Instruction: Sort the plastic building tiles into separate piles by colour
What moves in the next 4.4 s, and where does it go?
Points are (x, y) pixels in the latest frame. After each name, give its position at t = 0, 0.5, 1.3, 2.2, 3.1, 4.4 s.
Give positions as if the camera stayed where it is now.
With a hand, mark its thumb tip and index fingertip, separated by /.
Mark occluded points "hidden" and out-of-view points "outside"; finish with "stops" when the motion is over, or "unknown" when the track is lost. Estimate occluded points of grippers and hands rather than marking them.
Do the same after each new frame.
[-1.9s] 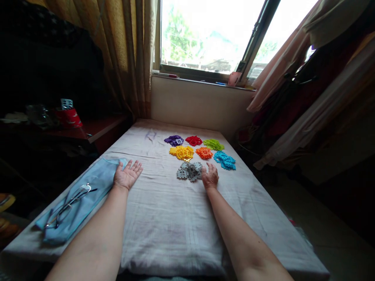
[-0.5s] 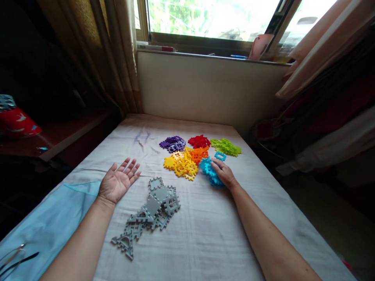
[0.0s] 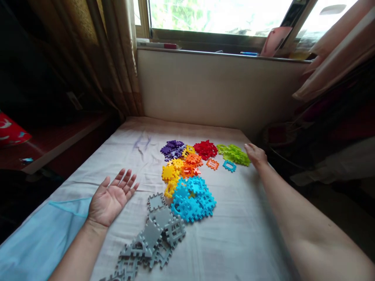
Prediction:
pile of blue tiles: (193, 199) (193, 199) (193, 199) (193, 199) (171, 208) (181, 193)
pile of green tiles: (234, 154) (216, 159) (187, 163) (194, 170) (143, 169) hidden
pile of red tiles: (206, 149) (206, 149) (178, 148) (167, 161) (167, 161) hidden
pile of mixed colour tiles: hidden hidden hidden hidden (141, 192) (155, 170)
right hand: (244, 144)/(245, 144) (212, 148)/(213, 148) (172, 139)/(176, 141) (212, 171)/(212, 169) (134, 246)/(138, 210) (163, 150)/(170, 151)

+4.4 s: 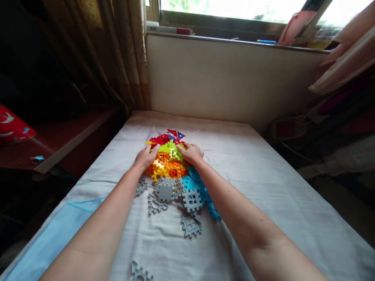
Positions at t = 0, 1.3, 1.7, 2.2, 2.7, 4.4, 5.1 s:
pile of mixed colour tiles: (170, 165) (174, 186) (175, 200) (174, 186) (176, 176) (172, 186) (172, 186)
right hand: (178, 146)/(183, 146) (188, 177)/(188, 168) (199, 214)/(196, 183) (177, 216)/(177, 194) (200, 166)/(205, 162) (230, 181)/(222, 176) (212, 177)/(210, 172)

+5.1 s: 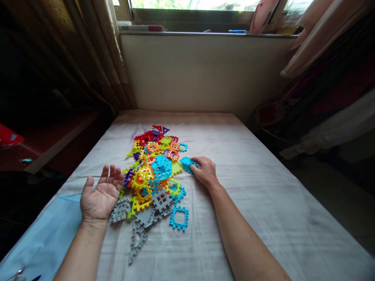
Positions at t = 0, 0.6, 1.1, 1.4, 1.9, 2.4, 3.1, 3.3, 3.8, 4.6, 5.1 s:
solid blue square tile: (187, 162) (217, 154) (216, 156) (216, 156) hidden hidden hidden hidden hidden hidden hidden
blue lattice tile: (189, 168) (189, 168) (190, 166) (192, 164) (216, 158) stops
blue square frame tile: (179, 218) (179, 218) (179, 218) (179, 218) (179, 218) (179, 218) (180, 215) (186, 208) (225, 166) (218, 166) (218, 166)
blue cut-out tile: (178, 194) (178, 194) (178, 194) (178, 194) (178, 194) (178, 194) (178, 194) (178, 194) (178, 194) (178, 194) (188, 185)
right hand: (192, 164)/(190, 160) (222, 154)/(223, 153) (189, 168)/(189, 164) (192, 167)/(191, 159) (213, 158)/(216, 153) (191, 184)/(188, 185) (181, 226)/(176, 208) (189, 215)/(184, 200) (219, 163)/(224, 162) (196, 175)/(197, 177) (185, 192)/(186, 179)

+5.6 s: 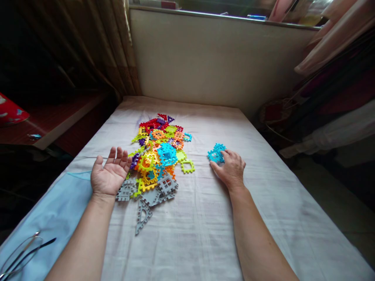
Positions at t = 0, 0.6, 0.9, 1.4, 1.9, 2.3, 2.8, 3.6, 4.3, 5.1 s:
blue square frame tile: hidden (168, 160) (168, 164) (183, 158) (190, 161) (198, 159) (215, 157) hidden hidden hidden
blue tile: hidden hidden hidden hidden hidden hidden (180, 161) (179, 161) (224, 158) (223, 157)
right hand: (213, 161)/(219, 153) (179, 170)/(175, 154) (178, 168)/(173, 165) (190, 158)/(188, 160) (196, 159)/(197, 163) (204, 157)/(205, 161) (234, 152)/(232, 152) (183, 166)/(180, 164) (224, 155)/(224, 152) (193, 162)/(188, 162)

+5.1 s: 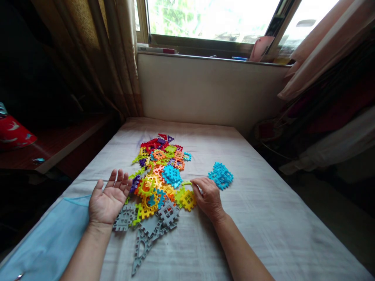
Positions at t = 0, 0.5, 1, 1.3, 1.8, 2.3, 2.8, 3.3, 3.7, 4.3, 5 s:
blue four-pane window tile: (156, 198) (156, 198) (156, 198) (158, 198) (184, 177) (218, 175) (216, 175) (216, 175) (216, 175) hidden hidden
blue cut-out tile: hidden hidden hidden hidden hidden (175, 177) (176, 175) (185, 171) (224, 164) (224, 174) hidden
right hand: (194, 184)/(189, 184) (189, 187)/(183, 186) (176, 194)/(172, 192) (162, 196)/(164, 193) (190, 176)/(190, 176) (227, 170)/(227, 168) (177, 181)/(175, 170) (190, 172)/(186, 168) (227, 163)/(226, 161) (192, 170)/(189, 167) (169, 178)/(173, 173)

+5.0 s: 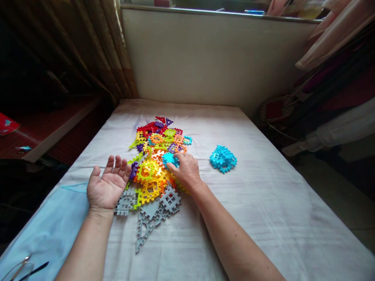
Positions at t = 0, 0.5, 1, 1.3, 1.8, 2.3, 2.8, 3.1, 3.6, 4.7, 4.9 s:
solid blue square tile: (169, 159) (223, 150) (227, 153) (227, 153) (227, 153) hidden hidden hidden hidden hidden hidden
blue lattice tile: hidden (171, 163) (171, 163) (170, 164) (177, 160) (226, 156) (232, 168) (232, 168) hidden hidden hidden
solid blue square tile: hidden (177, 167) (177, 167) (177, 167) (177, 167) (177, 167) (177, 167) (175, 166) (228, 158) (224, 154) hidden
blue square frame tile: (187, 140) (187, 140) (187, 140) (187, 140) (187, 140) (187, 140) (187, 140) (187, 140) (187, 140) (190, 144) (207, 143)
right hand: (168, 162)/(172, 157) (222, 153)/(226, 147) (198, 151)/(199, 144) (166, 170)/(169, 158) (178, 163)/(177, 151) (224, 160)/(228, 148) (184, 165)/(182, 156) (176, 172)/(175, 163) (227, 161)/(229, 153) (193, 150)/(192, 149) (210, 150)/(208, 149)

